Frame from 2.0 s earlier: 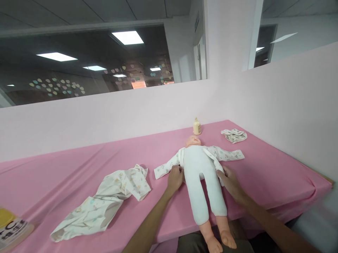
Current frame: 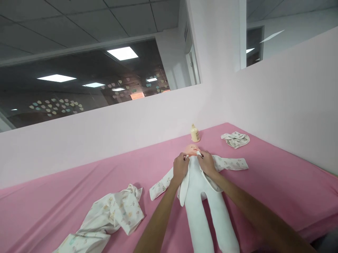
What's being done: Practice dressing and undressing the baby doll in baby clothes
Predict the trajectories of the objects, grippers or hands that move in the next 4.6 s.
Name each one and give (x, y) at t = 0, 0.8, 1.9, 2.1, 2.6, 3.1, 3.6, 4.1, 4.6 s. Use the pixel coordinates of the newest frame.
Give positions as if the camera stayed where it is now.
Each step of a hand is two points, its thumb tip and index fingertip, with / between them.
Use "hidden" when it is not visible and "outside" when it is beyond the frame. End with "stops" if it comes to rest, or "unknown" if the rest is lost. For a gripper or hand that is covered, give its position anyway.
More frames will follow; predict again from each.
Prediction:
left hand: (187, 158)/(188, 156) (191, 159)/(192, 162) (190, 157)/(191, 162) (190, 158)/(189, 163) (190, 159)/(190, 162) (187, 167)/(187, 172) (192, 167)/(193, 171) (192, 169)/(194, 171) (192, 170)/(196, 174)
right hand: (200, 155)/(197, 159) (196, 155)/(193, 157) (196, 165)/(189, 160) (195, 165)/(190, 162) (196, 165)/(192, 163) (201, 166)/(197, 168) (199, 165)/(195, 167) (199, 164)/(195, 164) (199, 167)/(194, 167)

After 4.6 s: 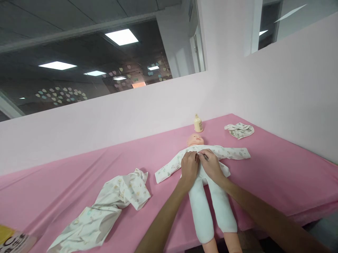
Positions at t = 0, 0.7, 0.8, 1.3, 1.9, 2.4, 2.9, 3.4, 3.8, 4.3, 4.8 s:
left hand: (194, 157)/(198, 161) (195, 152)/(198, 157) (195, 152)/(197, 157) (190, 171)/(189, 175) (193, 168)/(196, 169) (199, 168)/(202, 170) (200, 169)/(203, 172) (200, 167)/(201, 173) (199, 165)/(200, 171) (182, 181)/(183, 185) (179, 160)/(182, 163)
right hand: (201, 154)/(196, 155) (203, 158)/(197, 151) (202, 158)/(196, 154) (203, 168)/(205, 160) (208, 168)/(207, 168) (209, 167)/(205, 167) (207, 170)/(201, 168) (208, 172)/(200, 169) (208, 174)/(201, 167) (223, 170)/(219, 169) (223, 156)/(221, 158)

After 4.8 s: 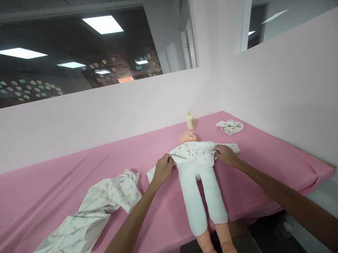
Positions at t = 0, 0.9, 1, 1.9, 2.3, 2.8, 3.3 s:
white patterned baby shirt: (194, 153) (195, 149) (195, 148) (217, 162) stops
white patterned baby pants: (230, 126) (230, 125) (231, 125) (261, 202) hidden hidden hidden
left hand: (172, 159)/(175, 161) (173, 157)/(172, 158) (173, 157)/(172, 159) (225, 196)/(217, 199) (167, 196)/(162, 202) unknown
right hand: (216, 152)/(213, 155) (230, 134)/(230, 133) (230, 133)/(230, 134) (225, 204)/(226, 201) (298, 149)/(298, 161) outside unknown

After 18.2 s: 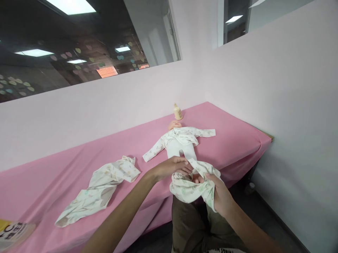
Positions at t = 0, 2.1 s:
left hand: (193, 163)/(193, 169) (202, 158)/(186, 152)

